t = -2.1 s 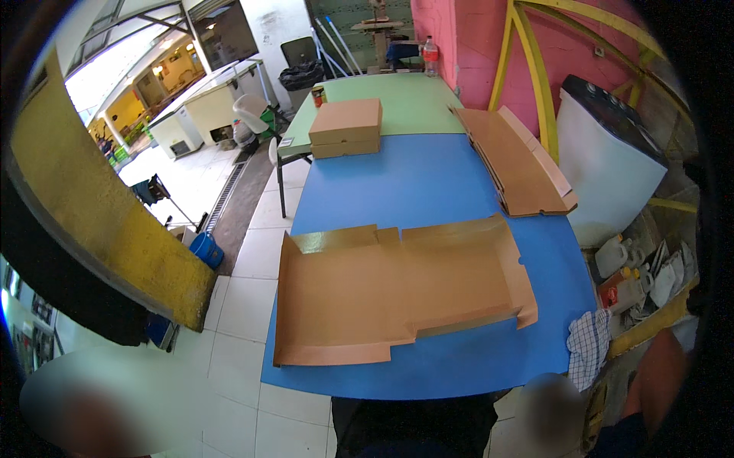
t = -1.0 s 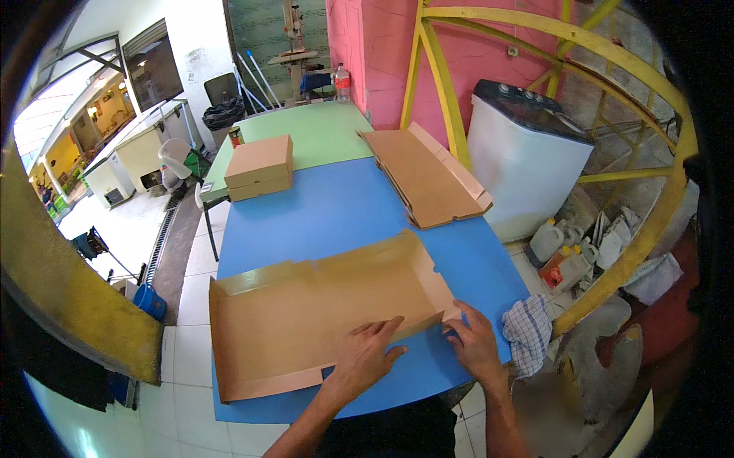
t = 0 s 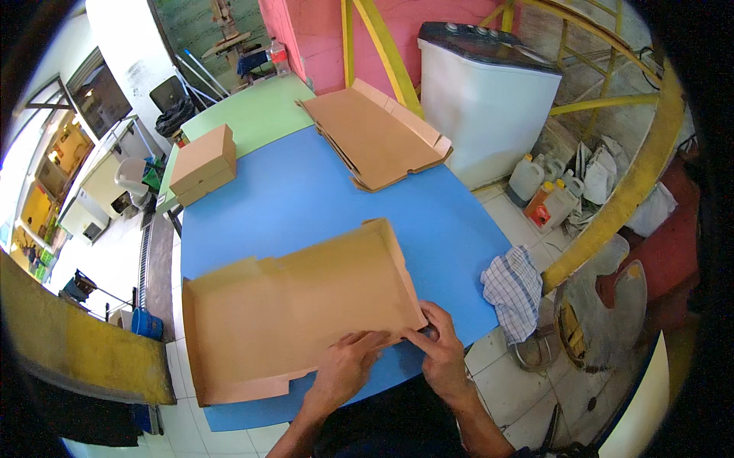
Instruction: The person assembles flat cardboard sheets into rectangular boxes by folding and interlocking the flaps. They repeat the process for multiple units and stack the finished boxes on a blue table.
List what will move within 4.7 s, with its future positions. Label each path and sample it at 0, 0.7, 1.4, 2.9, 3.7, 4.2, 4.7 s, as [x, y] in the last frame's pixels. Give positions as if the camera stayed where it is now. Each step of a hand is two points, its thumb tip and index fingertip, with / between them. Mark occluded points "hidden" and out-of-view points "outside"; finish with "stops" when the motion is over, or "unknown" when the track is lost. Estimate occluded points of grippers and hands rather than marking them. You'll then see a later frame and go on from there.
brown cardboard pizza box: [296, 313] [300, 310] [293, 303] [321, 331] [286, 272] [283, 269] [281, 267]
left hand: [381, 354]/[385, 341] [424, 317]/[414, 319] [413, 307]/[412, 303] [413, 403]/[418, 394] [369, 374]/[362, 372] [333, 360]/[328, 367] [327, 362]/[323, 369]
right hand: [426, 338]/[413, 321] [408, 330]/[429, 307] [422, 323]/[435, 311] [444, 295]/[460, 267] [360, 336]/[362, 318] [342, 357]/[347, 332] [335, 359]/[343, 334]

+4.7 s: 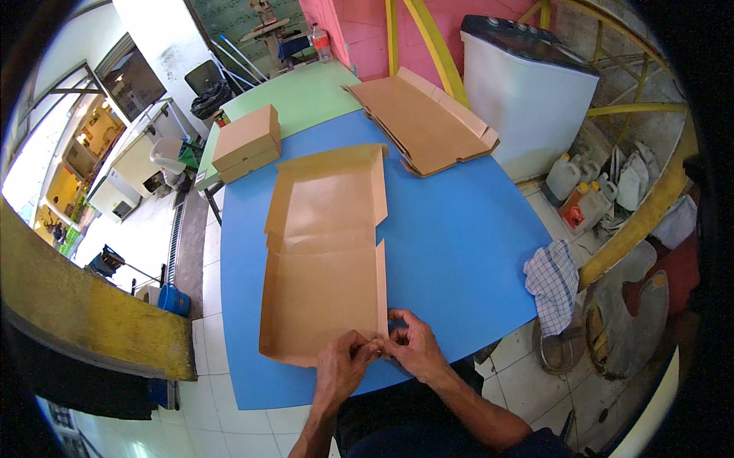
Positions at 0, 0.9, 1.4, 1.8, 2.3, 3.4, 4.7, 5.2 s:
brown cardboard pizza box: [326, 247] [319, 250] [320, 248] [309, 278] [291, 321] [298, 315] [324, 316] [322, 319]
left hand: [369, 344]/[363, 351] [371, 347]/[369, 343] [364, 345]/[360, 336] [291, 400]/[284, 384] [374, 356]/[377, 339] [402, 337]/[409, 323] [438, 300]/[431, 304] [436, 305]/[438, 303]
right hand: [378, 341]/[386, 316] [376, 338]/[384, 312] [363, 340]/[373, 307] [408, 325]/[404, 298] [439, 338]/[423, 326] [441, 327]/[436, 295] [436, 310]/[448, 297] [441, 308]/[453, 287]

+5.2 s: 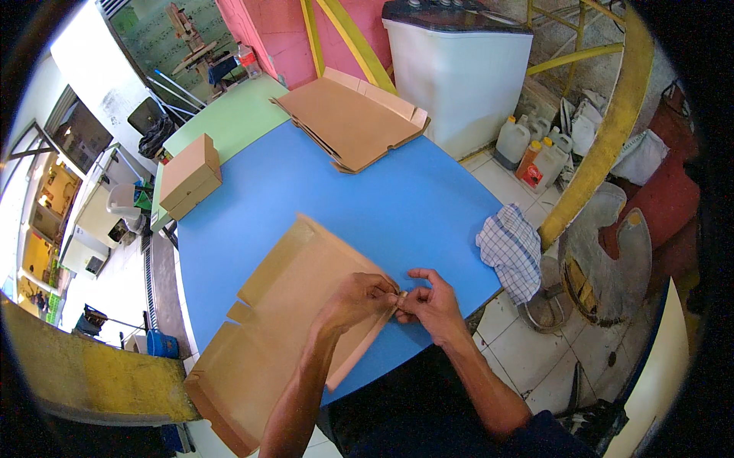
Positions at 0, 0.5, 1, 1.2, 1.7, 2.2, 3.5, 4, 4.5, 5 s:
brown cardboard pizza box: [283, 334] [281, 338] [310, 281] [285, 269] [273, 265] [277, 263] [279, 262] [312, 307] [317, 308] [323, 303]
left hand: [392, 298]/[394, 295] [393, 322]/[398, 307] [361, 402]/[360, 379] [388, 376]/[373, 356] [349, 333]/[343, 341] [346, 339]/[339, 345] [353, 341]/[347, 337] [281, 340]/[258, 330] [272, 337]/[268, 335] [273, 333]/[267, 323]
right hand: [397, 300]/[407, 277] [410, 272]/[424, 246] [419, 291]/[416, 270] [374, 325]/[371, 291] [361, 333]/[359, 287] [353, 342]/[359, 304] [347, 337]/[351, 300] [380, 309]/[389, 275] [361, 278]/[373, 259] [362, 273]/[365, 247]

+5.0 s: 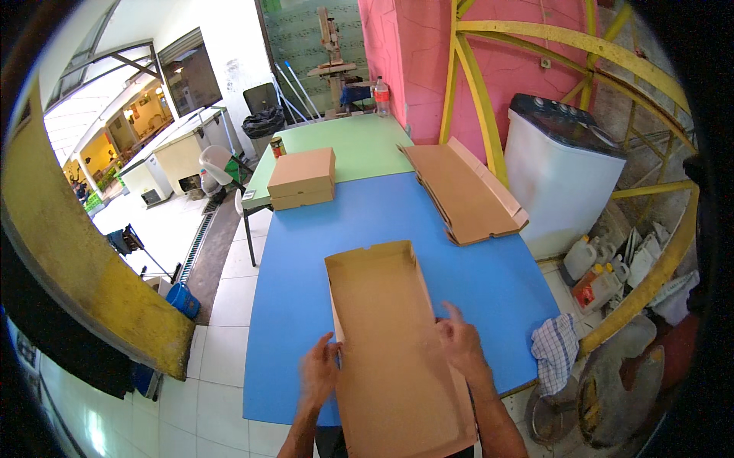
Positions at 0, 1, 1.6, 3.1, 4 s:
brown cardboard pizza box: [392, 341] [399, 380] [356, 313] [344, 308] [347, 311]
left hand: [334, 348]/[331, 338] [341, 386]/[337, 385] [392, 315]/[386, 313] [389, 311]/[393, 310] [396, 315]/[399, 310]
right hand: [435, 330]/[445, 309] [451, 370]/[452, 351] [410, 305]/[408, 296] [404, 315]/[402, 300] [408, 314]/[412, 300]

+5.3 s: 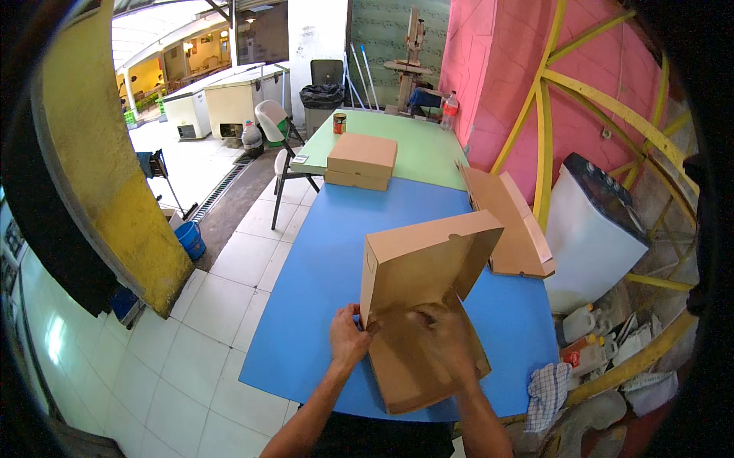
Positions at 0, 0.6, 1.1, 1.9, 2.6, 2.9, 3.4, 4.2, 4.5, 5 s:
brown cardboard pizza box: [419, 303] [431, 305] [429, 304] [421, 318] [418, 322] [417, 321] [415, 318] [405, 313] stops
left hand: [375, 321]/[361, 311] [370, 329]/[352, 303] [366, 321]/[353, 310] [360, 325]/[350, 313] [356, 324]/[348, 313] [355, 324]/[346, 313] [350, 319]/[337, 306] [345, 317]/[336, 309] [344, 318]/[338, 310] [338, 316]/[329, 303]
right hand: [414, 321]/[416, 314] [373, 322]/[379, 311] [374, 324]/[374, 320] [363, 328]/[370, 325] [362, 330]/[365, 324] [364, 328]/[363, 321] [360, 322]/[359, 323] [351, 328]/[353, 319] [352, 328]/[356, 325] [349, 320]/[352, 318]

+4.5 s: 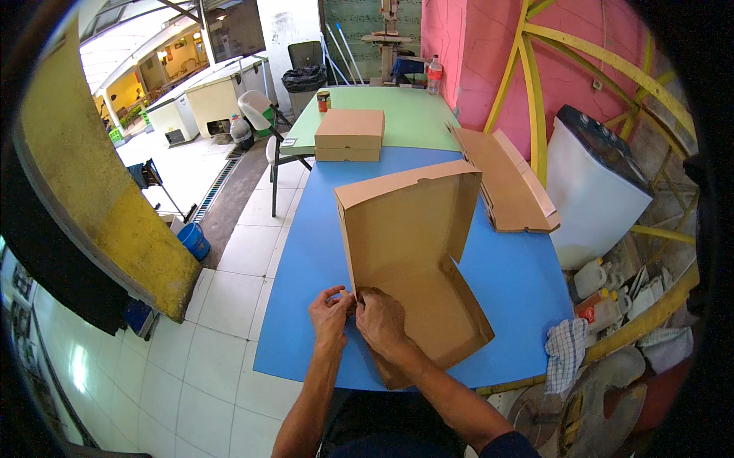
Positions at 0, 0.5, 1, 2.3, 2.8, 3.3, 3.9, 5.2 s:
brown cardboard pizza box: [408, 275] [407, 277] [403, 280] [394, 318] [393, 318] [397, 314] [402, 290] [355, 115]
left hand: [350, 293]/[343, 287] [344, 292]/[333, 280] [343, 299]/[334, 272] [317, 292]/[323, 262] [351, 363]/[342, 337] [338, 346]/[334, 331] [352, 344]/[337, 321] [341, 244]/[338, 242]
right hand: [359, 303]/[362, 299] [355, 295]/[358, 293] [352, 302]/[353, 299] [466, 291]/[468, 272] [434, 374]/[443, 337] [426, 380]/[440, 346] [441, 354]/[436, 329] [387, 111]/[391, 113]

